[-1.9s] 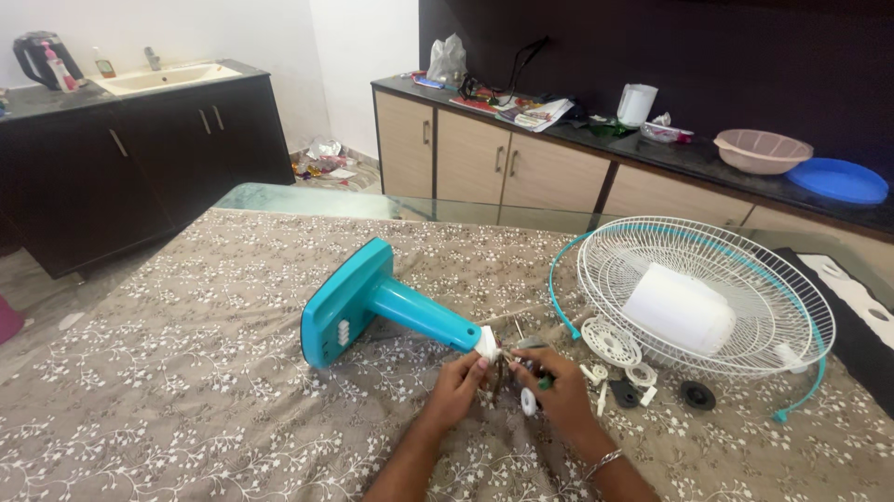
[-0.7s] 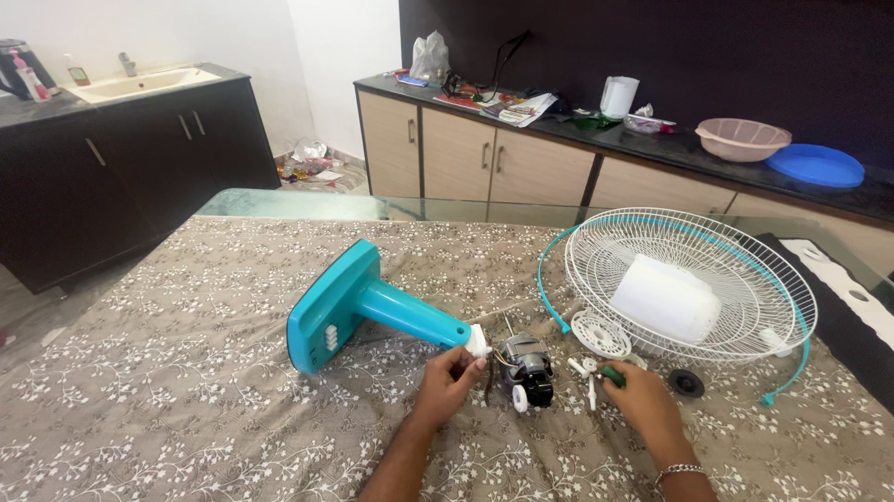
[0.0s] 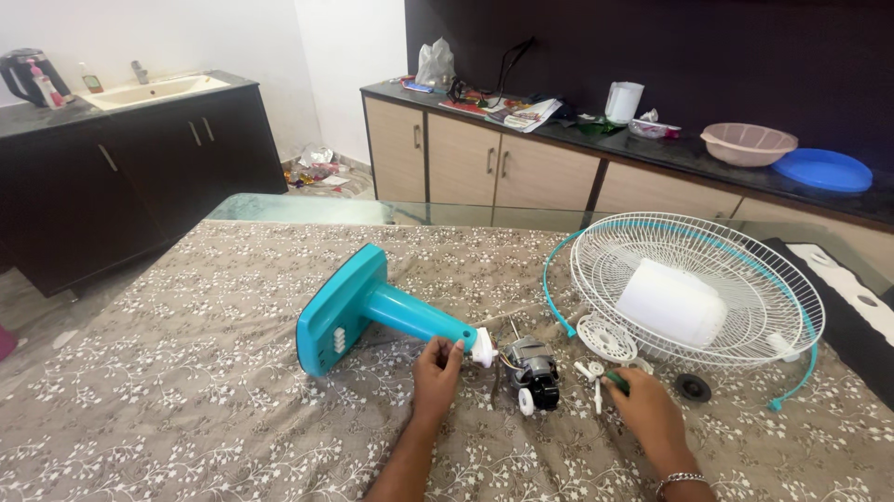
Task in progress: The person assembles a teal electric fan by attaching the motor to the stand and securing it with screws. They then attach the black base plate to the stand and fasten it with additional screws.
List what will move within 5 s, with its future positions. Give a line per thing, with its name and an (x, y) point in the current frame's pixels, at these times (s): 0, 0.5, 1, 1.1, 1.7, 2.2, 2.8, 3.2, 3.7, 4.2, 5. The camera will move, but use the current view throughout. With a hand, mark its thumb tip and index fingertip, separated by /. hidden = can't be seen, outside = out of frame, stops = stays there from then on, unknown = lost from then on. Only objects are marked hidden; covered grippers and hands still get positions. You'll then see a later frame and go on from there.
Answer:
teal fan stand with black base plate: (369, 305) (378, 303) (372, 306) (367, 308) (379, 326) (399, 328) (400, 327) (401, 324) (392, 342) (378, 359) (424, 386)
metal fan motor: (534, 372) (534, 372) (534, 368) (535, 368) (518, 348) (503, 335) (511, 339) (510, 336) (507, 330) (445, 311) (452, 312)
green screwdriver: (615, 381) (605, 380) (545, 367) (547, 367) (535, 345) (521, 321) (530, 332) (535, 338) hidden hidden (489, 301)
left hand: (460, 343)/(455, 357) (450, 335)/(423, 332) (434, 318)/(408, 316) (430, 324)/(406, 320) (441, 349)/(425, 339) (458, 357)/(441, 346) (383, 342)/(343, 286) (363, 352)/(344, 327) (362, 369)/(331, 351) (364, 402)/(328, 393) (421, 415)/(401, 379)
right hand: (606, 383)/(610, 383) (586, 373)/(594, 367) (521, 387)/(543, 341) (521, 378)/(542, 339) (513, 359)/(532, 332) (498, 336)/(514, 316) (503, 360)/(540, 337) (502, 348)/(529, 323) (511, 324)/(512, 327) (458, 299)/(455, 308) (467, 315)/(481, 294)

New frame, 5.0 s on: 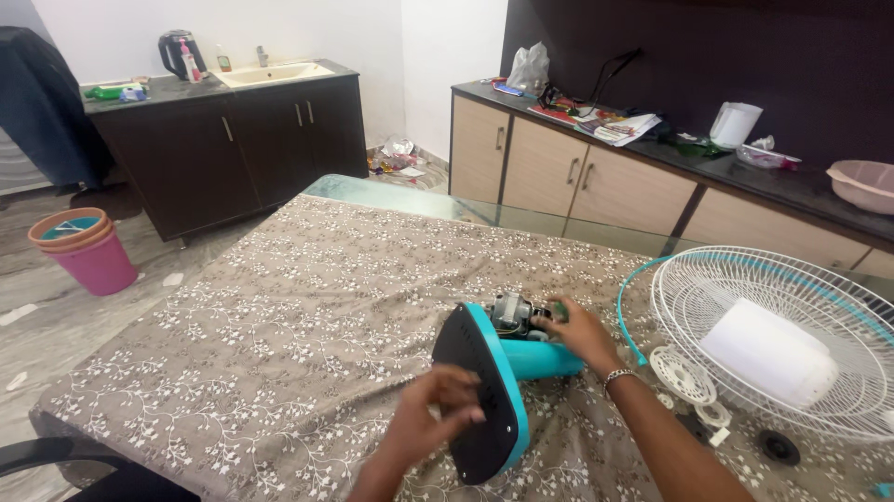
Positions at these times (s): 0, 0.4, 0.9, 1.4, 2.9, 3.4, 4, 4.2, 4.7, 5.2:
teal fan stand with black base plate: (492, 382) (490, 380) (529, 398) (593, 387) (580, 371) (587, 376) (591, 370) stops
metal fan motor: (520, 315) (521, 313) (521, 313) (521, 313) (493, 300) stops
green screwdriver: (559, 311) (578, 380) (610, 431) (710, 395) (684, 372) (715, 388) (588, 383) (572, 376) (562, 380) (543, 377)
white plastic neck joint: (557, 347) (557, 347) (557, 347) (557, 347) (504, 345) (499, 345) (493, 346) hidden hidden hidden
left hand: (484, 410)/(467, 371) (467, 336)/(457, 293) (484, 339)/(481, 328) (501, 354)/(485, 326) (497, 364)/(486, 331) (533, 339)/(524, 310) (540, 339)/(535, 319) (537, 341)/(533, 321) (533, 344)/(530, 331) (531, 343)/(533, 335)
right hand: (534, 321)/(551, 303) (547, 385)/(559, 382) (555, 424)/(598, 419) (661, 391)/(695, 386) (652, 360)/(672, 373) (745, 395)/(721, 377) (571, 384)/(584, 371) (557, 372)/(567, 361) (545, 376)/(555, 364) (544, 378)/(540, 360)

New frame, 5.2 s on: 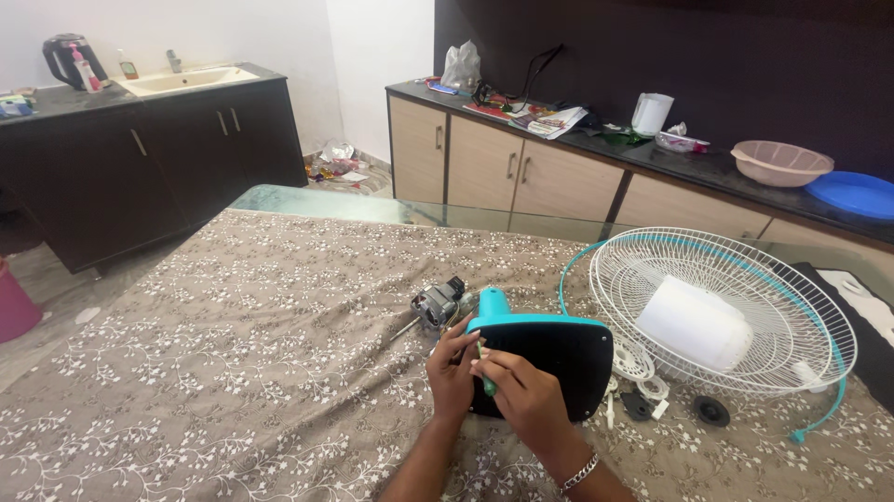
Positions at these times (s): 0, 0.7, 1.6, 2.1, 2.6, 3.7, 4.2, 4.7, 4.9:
green screwdriver: (486, 378) (476, 359) (476, 363) (470, 361) (474, 357) (477, 370) (473, 367) stops
right hand: (488, 379)/(481, 362) (478, 392)/(463, 379) (474, 397)/(461, 387) (469, 403)/(453, 395) (472, 396)/(462, 384) (471, 402)/(460, 394) (470, 405)/(456, 396) (466, 410)/(454, 398) (463, 407)/(454, 398)

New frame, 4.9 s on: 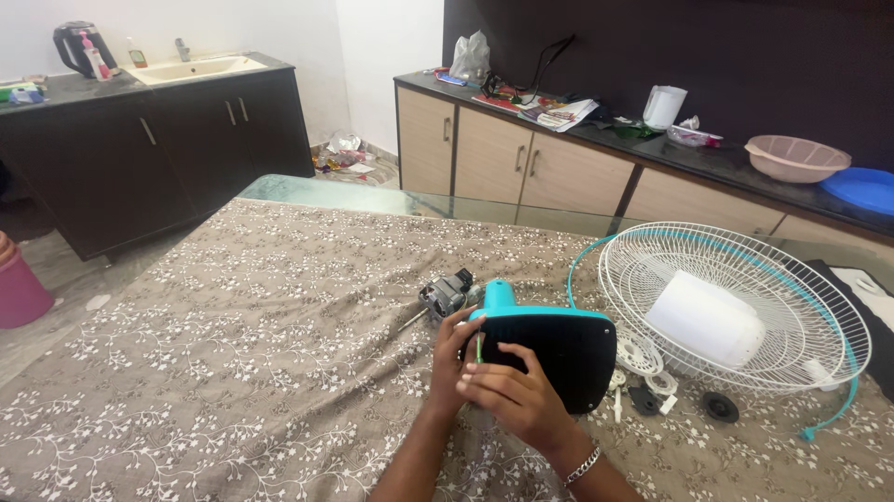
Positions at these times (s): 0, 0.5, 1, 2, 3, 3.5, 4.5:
teal fan stand with black base plate: (542, 353) (544, 351) (543, 353) (535, 344) (531, 352) (534, 353) (530, 314)
green screwdriver: (479, 356) (520, 384) (524, 400) (601, 388) (623, 425) (640, 393) (637, 366)
left hand: (479, 338)/(483, 318) (487, 331)/(479, 323) (487, 333)/(487, 321) (571, 392)/(568, 385) (505, 354)/(460, 331) (502, 366)/(477, 336) (558, 363)/(535, 346)
right hand: (473, 398)/(465, 389) (504, 382)/(507, 366) (520, 406)/(522, 390) (582, 384)/(566, 381) (605, 440)/(608, 433) (621, 393)/(619, 388) (640, 351)/(612, 359)

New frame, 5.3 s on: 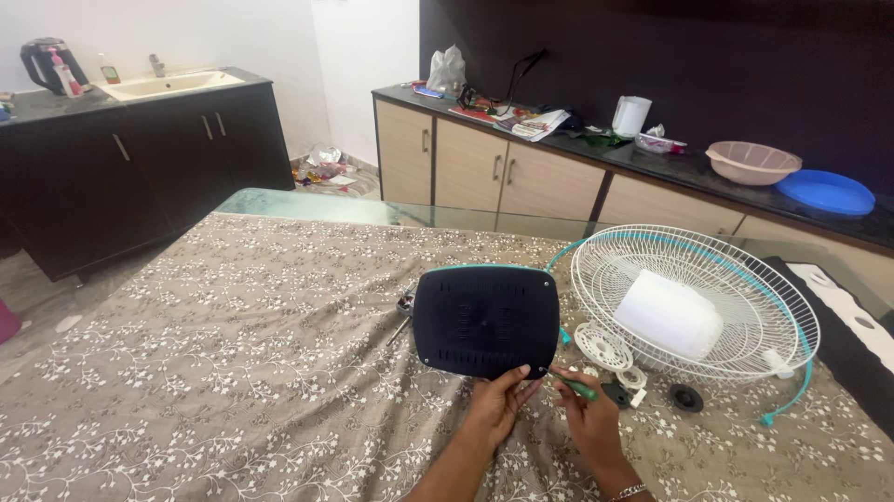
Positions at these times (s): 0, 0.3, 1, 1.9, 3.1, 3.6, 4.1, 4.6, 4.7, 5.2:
green screwdriver: (577, 386) (576, 384) (557, 378) (553, 386) (556, 393) (558, 391) (552, 383) stops
right hand: (561, 389)/(561, 374) (558, 391)/(561, 376) (551, 389)/(567, 369) (550, 403)/(544, 388) (550, 400)/(550, 379) (553, 398)/(559, 385) (558, 398)/(555, 377) stops

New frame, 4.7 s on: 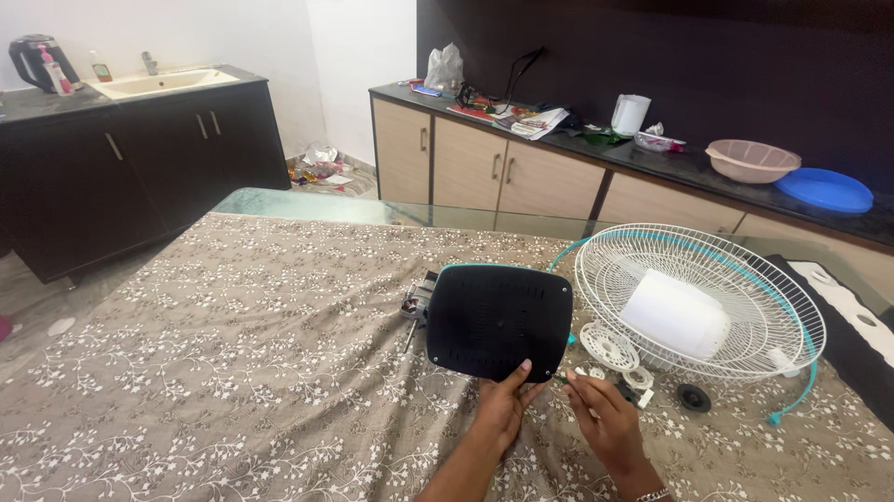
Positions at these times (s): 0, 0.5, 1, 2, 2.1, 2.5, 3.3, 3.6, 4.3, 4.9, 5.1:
right hand: (567, 394)/(569, 374) (571, 397)/(569, 378) (553, 405)/(550, 389) (565, 396)/(571, 378) (570, 400)/(572, 381) (566, 401)/(568, 379) (564, 401)/(564, 382) (564, 399)/(566, 383) (562, 409)/(562, 395) stops

